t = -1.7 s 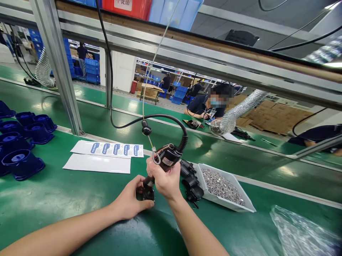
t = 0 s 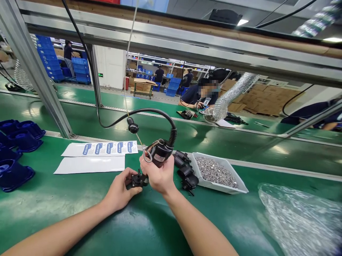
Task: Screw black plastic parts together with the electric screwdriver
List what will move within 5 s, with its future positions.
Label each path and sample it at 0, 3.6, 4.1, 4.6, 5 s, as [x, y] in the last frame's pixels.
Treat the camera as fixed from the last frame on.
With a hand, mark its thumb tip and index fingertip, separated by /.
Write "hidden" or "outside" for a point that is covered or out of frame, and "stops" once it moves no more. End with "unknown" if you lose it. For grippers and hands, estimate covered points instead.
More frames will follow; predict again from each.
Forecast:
black electric screwdriver: [157, 159] [149, 158] stops
black plastic pump part: [137, 181] [133, 170] stops
black plastic pump part: hidden hidden [143, 204] [151, 218] [149, 214]
right hand: [139, 156]/[145, 157] [205, 163]/[207, 164] [194, 165]/[188, 164] [160, 201]/[156, 200] [155, 211]/[153, 197]

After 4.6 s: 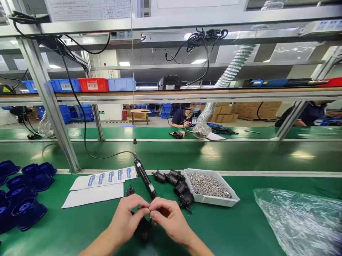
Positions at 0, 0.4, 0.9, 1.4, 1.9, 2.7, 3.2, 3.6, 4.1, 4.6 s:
black plastic pump part: [144, 229] [142, 225] [142, 223] [143, 225] [148, 220] stops
black plastic pump part: hidden hidden [135, 216] [135, 216] [137, 224] [137, 222] [131, 219] stops
left hand: [148, 208]/[151, 212] [137, 209]/[143, 216] [131, 222]/[146, 212] [132, 226]/[147, 210] [128, 229]/[141, 204] [130, 226]/[137, 202] [135, 210]/[135, 198] [146, 216]/[146, 210] [138, 204]/[146, 199] [139, 208]/[151, 201]
right hand: [150, 212]/[148, 214] [149, 225]/[146, 213] [148, 224]/[148, 214] [148, 250]/[155, 224] [152, 237]/[154, 221] [196, 183]/[199, 183] [197, 178]/[197, 181] [151, 201]/[152, 208] [156, 203]/[159, 211] [159, 210]/[154, 215]

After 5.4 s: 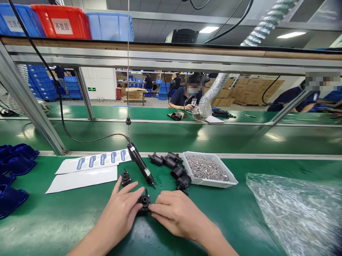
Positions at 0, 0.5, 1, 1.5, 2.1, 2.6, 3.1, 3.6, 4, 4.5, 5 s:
left hand: [136, 201]/[145, 191] [138, 203]/[145, 192] [137, 199]/[143, 188] [113, 190]/[117, 190] [117, 202]/[125, 190] [115, 202]/[119, 193] [116, 192]/[114, 187] [115, 192]/[124, 185] [114, 195]/[124, 183] [119, 210]/[124, 183] [118, 213]/[126, 187]
right hand: [152, 212]/[151, 213] [154, 201]/[150, 199] [192, 163]/[191, 161] [202, 165]/[197, 167] [121, 200]/[115, 200] [121, 204]/[110, 202] [134, 187]/[133, 191] [133, 197]/[136, 202] [135, 203]/[128, 208] [134, 203]/[127, 208] [134, 205]/[122, 198]

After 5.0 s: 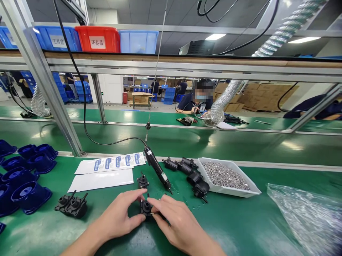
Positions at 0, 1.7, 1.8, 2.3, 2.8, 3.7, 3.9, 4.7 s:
black plastic pump part: [77, 207] [77, 207] [77, 207] [77, 207] [77, 207] [77, 207] [82, 210] [118, 213]
left hand: [139, 217]/[146, 191] [144, 215]/[150, 193] [144, 216]/[151, 194] [143, 217]/[148, 190] [143, 205]/[143, 203] [60, 193]/[61, 189] [67, 196]/[67, 191] [114, 201]/[120, 195]
right hand: [158, 210]/[147, 201] [221, 170]/[221, 171] [223, 171]/[219, 172] [194, 174]/[188, 174] [154, 206]/[146, 210] [147, 214]/[147, 219] [168, 188]/[164, 185] [216, 170]/[211, 175]

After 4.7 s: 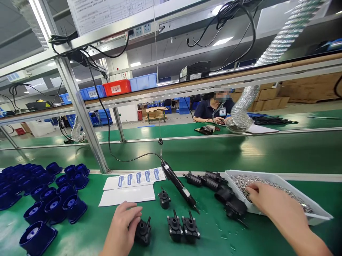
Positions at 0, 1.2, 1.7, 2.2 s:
black plastic pump part: [143, 231] [147, 239] [149, 238] [152, 238]

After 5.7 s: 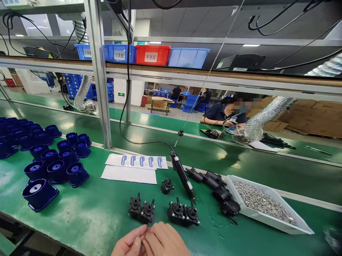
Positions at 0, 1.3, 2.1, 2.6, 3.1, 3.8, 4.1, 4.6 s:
black plastic pump part: [135, 208] [135, 208] [135, 208] [135, 208] [135, 208] [136, 206] [136, 206] [135, 216]
right hand: [149, 233]/[150, 245] [156, 217]/[149, 205] [137, 230]/[137, 238] [145, 196]/[143, 199] [143, 198]/[140, 201] [142, 199]/[142, 194] [139, 191]/[134, 190] [133, 202]/[131, 209]

